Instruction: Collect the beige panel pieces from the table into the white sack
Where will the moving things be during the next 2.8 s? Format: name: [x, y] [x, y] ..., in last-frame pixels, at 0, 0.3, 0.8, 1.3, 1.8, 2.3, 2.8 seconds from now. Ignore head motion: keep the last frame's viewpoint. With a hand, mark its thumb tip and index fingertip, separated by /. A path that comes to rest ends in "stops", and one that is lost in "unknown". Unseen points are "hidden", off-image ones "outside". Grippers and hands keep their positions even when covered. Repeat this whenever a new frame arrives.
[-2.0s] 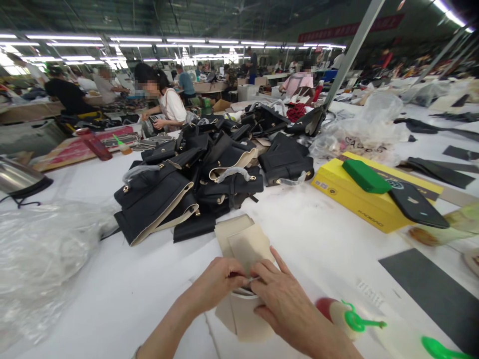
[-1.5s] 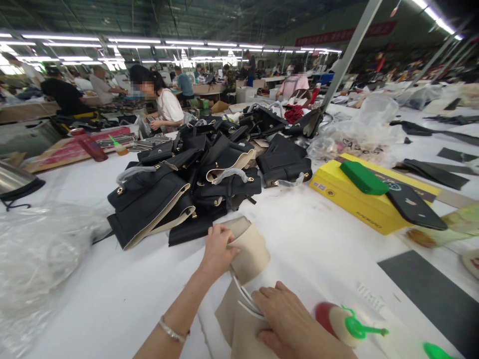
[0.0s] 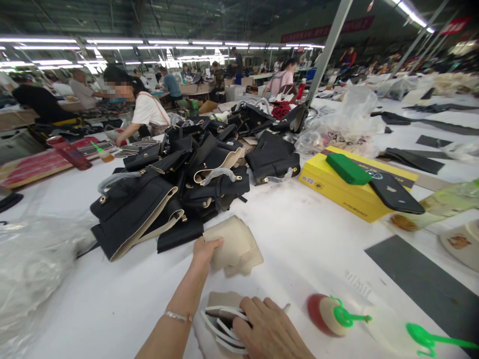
bundle of beige panels with white edges: [228, 323] [227, 334] [229, 340] [230, 344] [231, 345] [231, 340] [232, 353]
stack of beige panels: [233, 245] [232, 261] [238, 272] [229, 279] [229, 285] [232, 269] [228, 281]
left hand: [222, 241]/[217, 238] [222, 261]/[218, 259] [234, 262]/[251, 244] [232, 265]/[235, 250] [222, 275]/[225, 271] [234, 258]/[240, 256] [214, 265]/[233, 260]
right hand: [239, 326]/[241, 331] [236, 324]/[242, 338] [226, 342]/[234, 358] [224, 345]/outside [240, 349]/outside [229, 349]/outside [244, 353]/outside

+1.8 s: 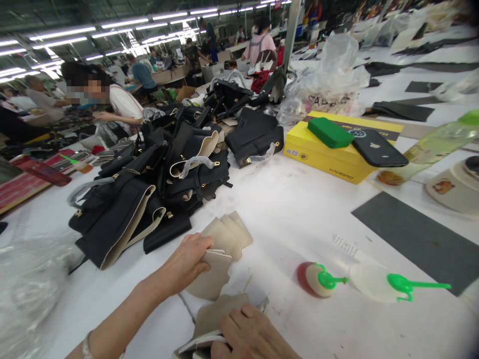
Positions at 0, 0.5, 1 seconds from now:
stack of beige panels: [210, 273] [216, 256] [209, 269]
left hand: [206, 263]/[208, 259] [220, 245]/[225, 242] [196, 256]/[215, 247]
right hand: [223, 329]/[223, 351] [216, 330]/[222, 351] [226, 333]/outside

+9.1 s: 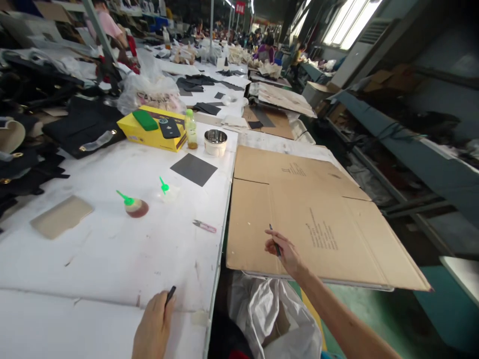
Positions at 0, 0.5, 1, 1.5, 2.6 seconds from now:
black marker pen: [275, 241] [273, 249] [269, 258] [270, 256] [275, 255]
black pen cap: [171, 294] [187, 285] stops
left hand: [175, 299]/[173, 300] [190, 287]/[184, 293] stops
right hand: [277, 239]/[268, 232] [271, 243]/[265, 248] [260, 251]/[263, 257] [261, 251]/[262, 258] [266, 250]/[266, 256]

